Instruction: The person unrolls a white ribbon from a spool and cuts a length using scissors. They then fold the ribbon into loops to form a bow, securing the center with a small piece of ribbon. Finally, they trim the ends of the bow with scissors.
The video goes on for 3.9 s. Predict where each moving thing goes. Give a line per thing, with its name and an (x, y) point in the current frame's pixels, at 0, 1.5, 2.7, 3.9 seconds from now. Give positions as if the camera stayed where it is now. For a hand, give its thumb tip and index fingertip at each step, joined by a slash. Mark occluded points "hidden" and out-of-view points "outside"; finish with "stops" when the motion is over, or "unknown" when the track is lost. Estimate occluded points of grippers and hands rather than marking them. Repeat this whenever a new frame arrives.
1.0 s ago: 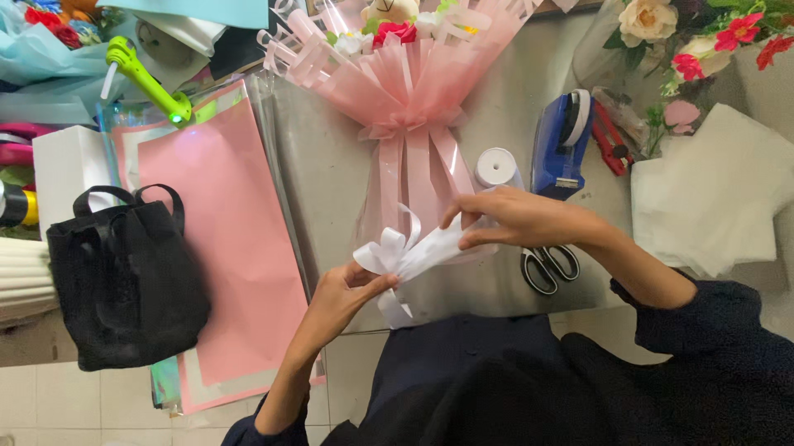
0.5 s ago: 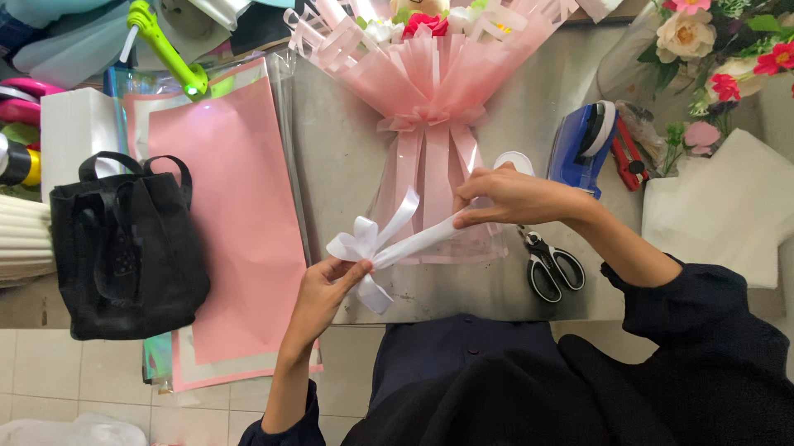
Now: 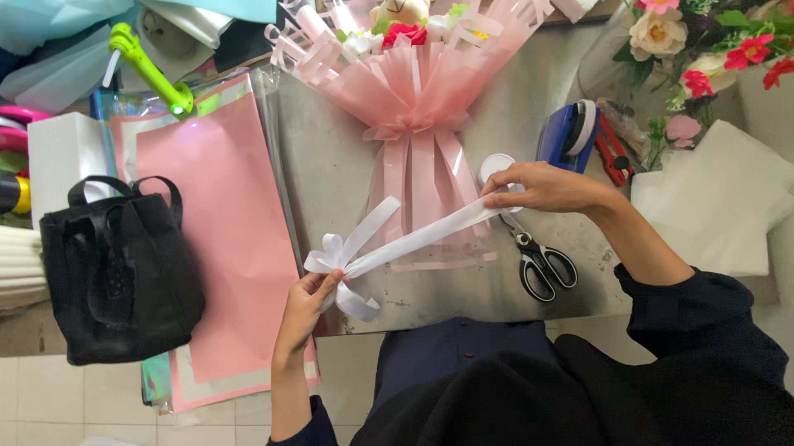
white ribbon bow: (342, 265) (396, 218) stops
black-handled scissors: (532, 253) (547, 267) (535, 229) (529, 230)
left hand: (341, 271)/(345, 275) (496, 175)/(496, 178) (500, 181)/(492, 189) (484, 194)/(476, 198)
right hand: (483, 207)/(482, 210) (542, 304)/(545, 292) (520, 251)/(519, 251) (506, 265)/(516, 252)

